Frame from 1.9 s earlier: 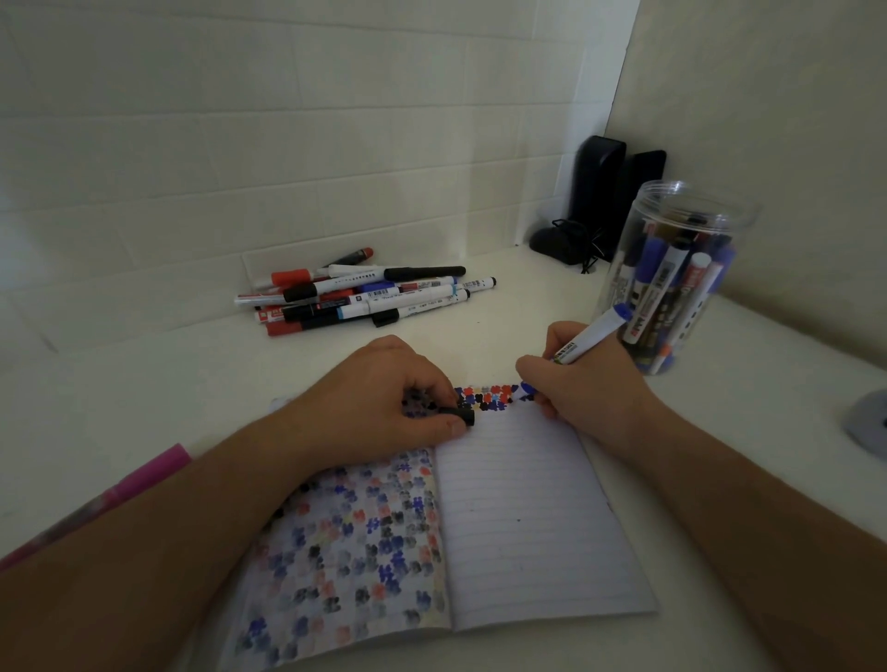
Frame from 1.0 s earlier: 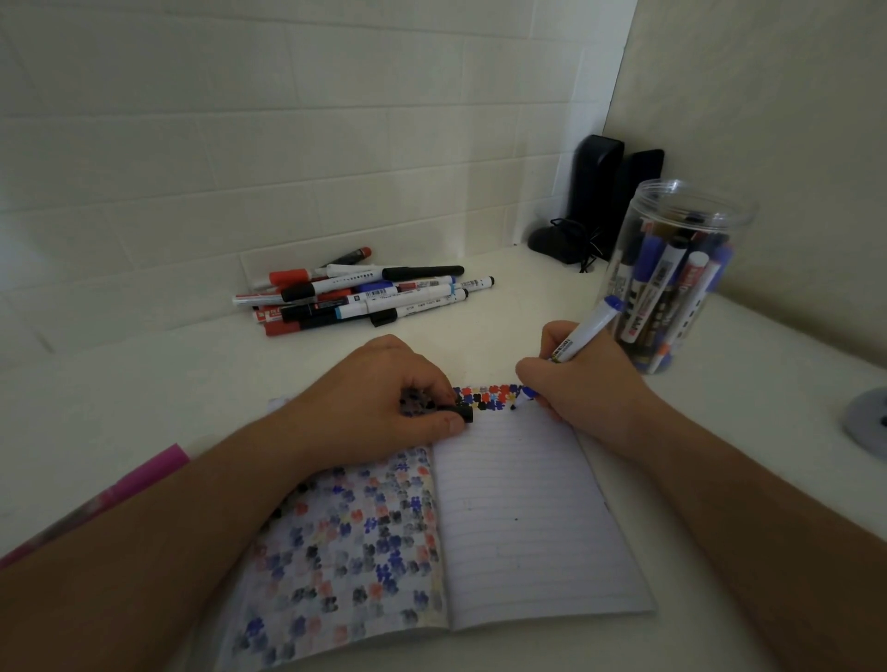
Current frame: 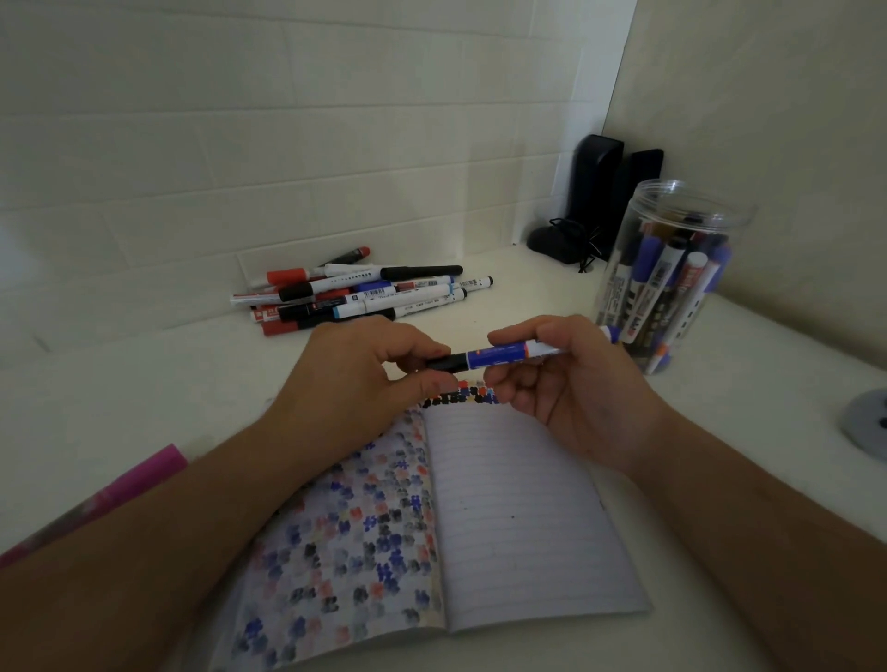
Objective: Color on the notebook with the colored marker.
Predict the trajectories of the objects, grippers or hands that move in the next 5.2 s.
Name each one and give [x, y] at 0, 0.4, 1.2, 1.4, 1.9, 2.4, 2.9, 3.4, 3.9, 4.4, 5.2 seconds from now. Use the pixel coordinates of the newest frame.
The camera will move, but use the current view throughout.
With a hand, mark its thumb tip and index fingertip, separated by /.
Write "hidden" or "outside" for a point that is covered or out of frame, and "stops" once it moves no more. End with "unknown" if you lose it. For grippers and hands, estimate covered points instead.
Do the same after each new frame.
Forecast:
blue and white marker: [527, 351] [506, 336] [242, 462] [203, 473] [193, 439] [119, 394] [110, 414] stops
pink marker: [87, 510] [87, 510] [87, 510] [87, 510] [204, 410] [97, 377] [88, 410] stops
white marker with teal ends: [392, 299] [392, 299] [392, 299] [392, 299] [392, 299] [392, 299] [392, 299] [405, 297] [560, 312] [555, 338] [579, 348]
black cap of blue marker: [446, 363] [430, 343] [214, 488] [148, 532] hidden hidden hidden hidden [90, 464] stops
left hand: [459, 375]/[458, 343] [453, 345]/[456, 332] [235, 485]/[194, 484] [197, 512]/[126, 455] [183, 440]/[202, 402] [143, 409]/[152, 394] [374, 326]/[377, 295] [372, 313]/[350, 303] [506, 333]/[515, 337] [514, 367]/[515, 331] [490, 428]/[480, 380]
right hand: [527, 332]/[490, 346] [505, 326]/[474, 328] [334, 541]/[330, 471] [348, 532]/[340, 475] [350, 527]/[336, 473] [352, 536]/[333, 452] [405, 424]/[389, 411] [410, 426]/[401, 417] [520, 289]/[506, 289] [515, 319]/[509, 321] [512, 367]/[539, 376]

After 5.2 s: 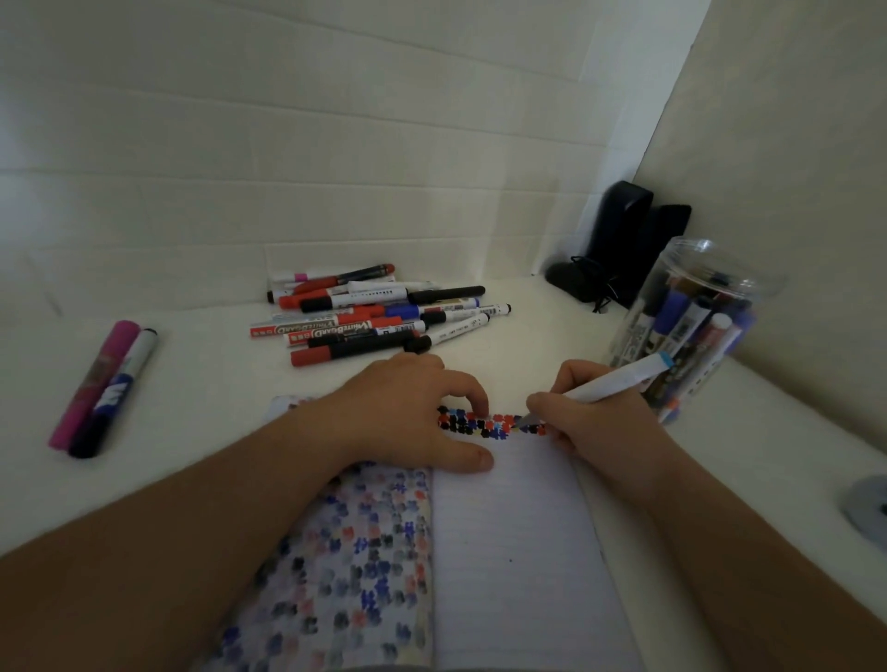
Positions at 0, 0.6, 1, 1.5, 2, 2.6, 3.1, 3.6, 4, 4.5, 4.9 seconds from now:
white marker with teal ends: [593, 391] [595, 390] [591, 391] [593, 390] [589, 391] [605, 381] [582, 374] [548, 383] [542, 372] [424, 308] [168, 371]
left hand: [497, 459]/[489, 408] [496, 458]/[490, 409] [495, 457]/[490, 409] [494, 458]/[490, 409] [495, 456]/[491, 411] [459, 389]/[492, 360] [482, 378]/[478, 371] [491, 393]/[490, 377] [481, 382]/[484, 360] [392, 334]/[404, 341] [156, 406]/[160, 381]
right hand: [524, 400]/[551, 413] [527, 408]/[549, 415] [528, 411]/[555, 415] [529, 410]/[554, 415] [529, 408]/[549, 414] [530, 386]/[560, 388] [576, 367]/[543, 365] [535, 372]/[531, 376] [523, 363]/[521, 372] [416, 443]/[407, 365] [382, 505]/[364, 432]

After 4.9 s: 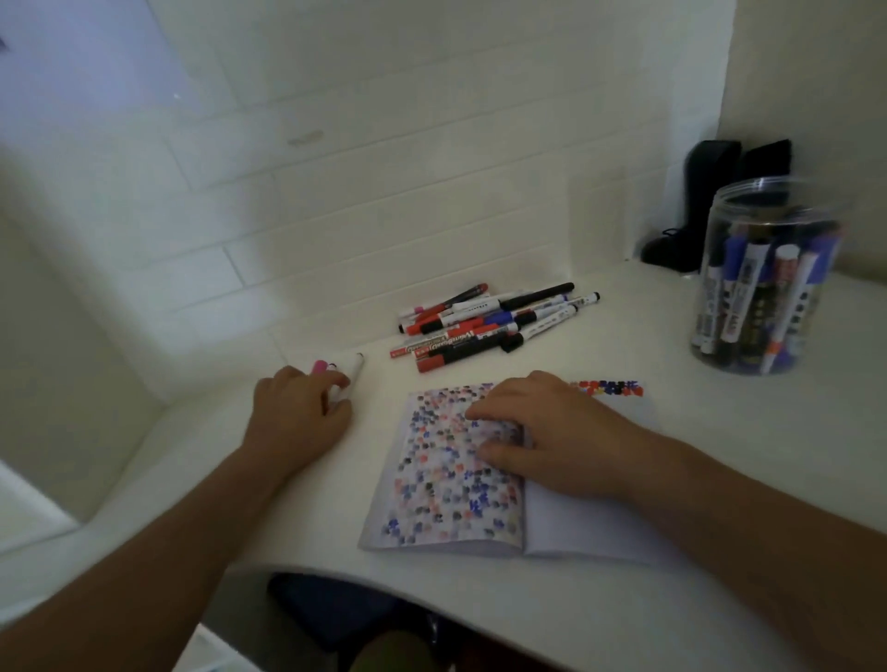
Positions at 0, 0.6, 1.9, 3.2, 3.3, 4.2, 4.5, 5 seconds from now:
white marker with teal ends: [344, 381] [305, 370] [301, 397] stops
black marker with red ends: hidden hidden [571, 279] [653, 349] stops
left hand: [341, 404]/[342, 392] [306, 400]/[318, 392] [563, 311]/[574, 316] [583, 413]/[585, 380] stops
right hand: [477, 446]/[463, 402] [475, 452]/[467, 425] [545, 354]/[573, 353] [607, 371]/[637, 375] stops

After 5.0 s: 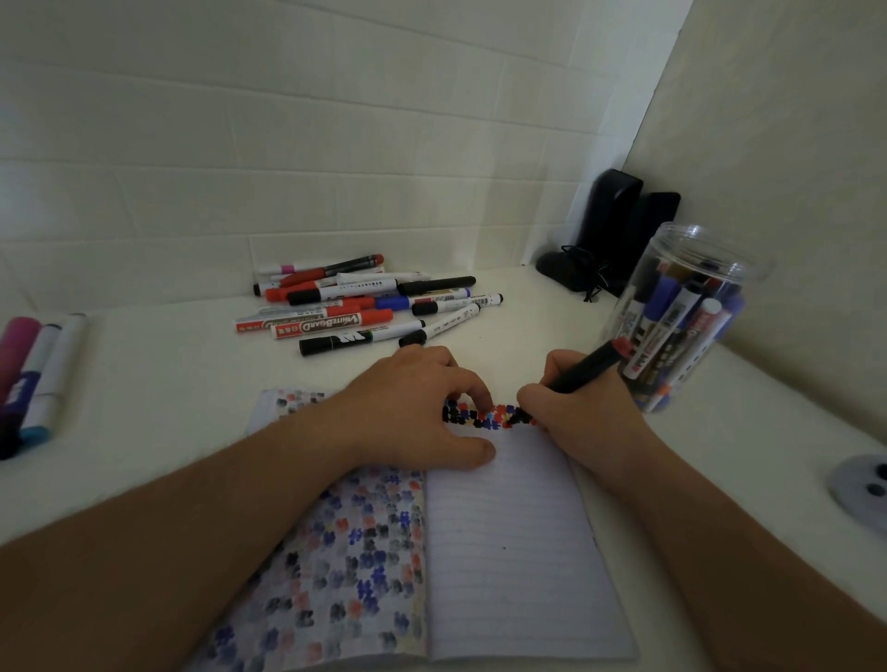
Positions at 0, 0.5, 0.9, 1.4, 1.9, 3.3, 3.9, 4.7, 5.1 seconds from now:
black marker with red ends: [572, 378] [591, 355] [564, 358] [543, 362] [538, 355] hidden hidden hidden hidden
black and white marker: [363, 337] [363, 337] [363, 337] [363, 337] [363, 337] [363, 337] [363, 337] [377, 334] [475, 373]
red marker cap: hidden [447, 359] [466, 366] [472, 366] [463, 355] hidden hidden hidden hidden
black marker cap: [317, 346] [317, 346] [317, 346] [317, 346] [317, 346] [317, 346] [317, 346] [422, 365] [493, 377]
left hand: [498, 446]/[497, 402] [464, 376]/[461, 316] [481, 385]/[462, 321] [490, 382]/[472, 319] [479, 365]/[481, 282] [484, 393]/[494, 332] [444, 371]/[454, 349] [371, 339]/[369, 325] [486, 384]/[508, 353]
right hand: [518, 396]/[549, 401] [550, 341]/[551, 350] [566, 358]/[528, 352] [533, 350]/[533, 366] [520, 349]/[519, 357] [689, 222]/[665, 223] [682, 224]/[692, 248] [502, 367]/[486, 368] [507, 365]/[505, 314]

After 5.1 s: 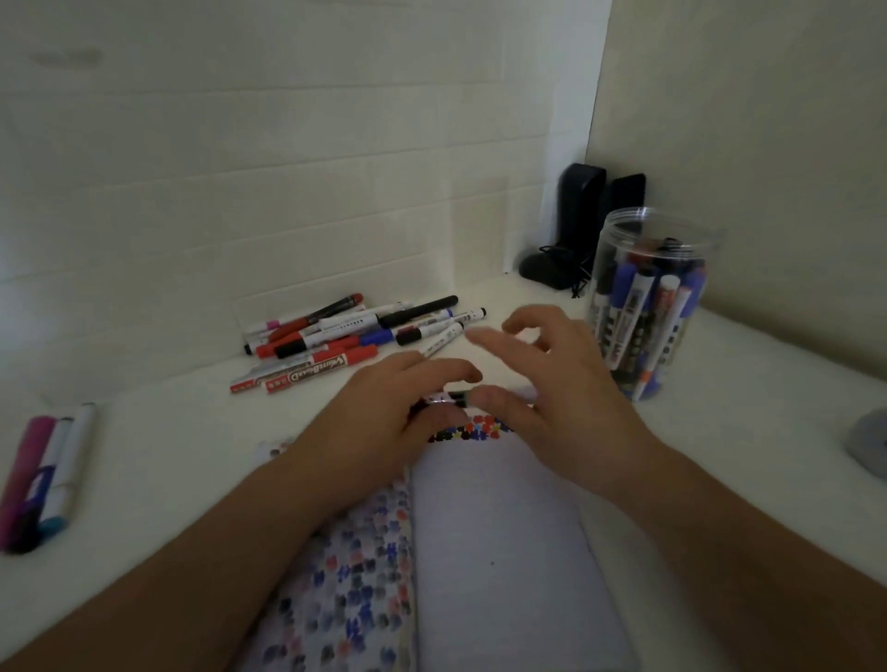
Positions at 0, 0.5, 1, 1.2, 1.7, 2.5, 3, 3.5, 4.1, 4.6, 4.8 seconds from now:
black and white marker: [432, 400] [466, 402] [470, 422] [462, 423] [513, 417] [565, 385] [551, 388] stops
black marker cap: [459, 399] [464, 401] [458, 419] [452, 420] [462, 408] [459, 446] stops
left hand: [461, 405]/[478, 371] [453, 415]/[460, 390] [459, 426]/[459, 413] [457, 423]/[455, 411] [462, 425]/[455, 404] [464, 455]/[459, 438] stops
right hand: [475, 384]/[469, 333] [474, 401]/[470, 401] [461, 411]/[470, 425] [456, 416]/[467, 425] [470, 426]/[515, 410] [514, 401]/[541, 409] [518, 407]/[543, 411] [521, 408]/[545, 411] [517, 407]/[543, 413] [521, 406]/[549, 408] [517, 406]/[550, 407]

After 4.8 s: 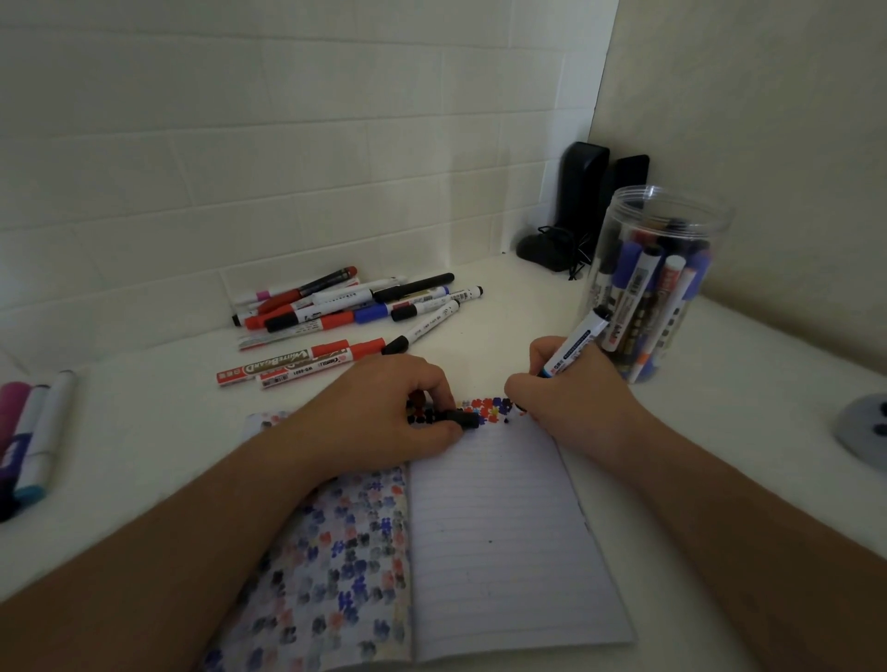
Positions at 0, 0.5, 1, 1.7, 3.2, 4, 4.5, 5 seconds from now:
black and white marker: [559, 360] [570, 356] [538, 357] [509, 363] [113, 460] outside stops
red whiteboard marker: [323, 363] [323, 363] [323, 363] [323, 363] [323, 363] [323, 363] [330, 363] [416, 284]
black marker cap: [460, 418] [462, 390] [462, 370] [440, 365] [140, 395] [22, 416] stops
left hand: [462, 427]/[457, 413] [459, 395]/[465, 382] [455, 381]/[460, 356] [443, 363]/[451, 363] [192, 392]/[163, 372] [77, 403]/[57, 387] [314, 367]/[309, 353] [429, 304]/[424, 302]
right hand: [514, 384]/[548, 385] [504, 354]/[527, 364] [525, 326]/[507, 351] [505, 351]/[475, 358] [328, 575]/[324, 475] [336, 568]/[326, 476] [348, 540]/[329, 478] [479, 322]/[475, 313]

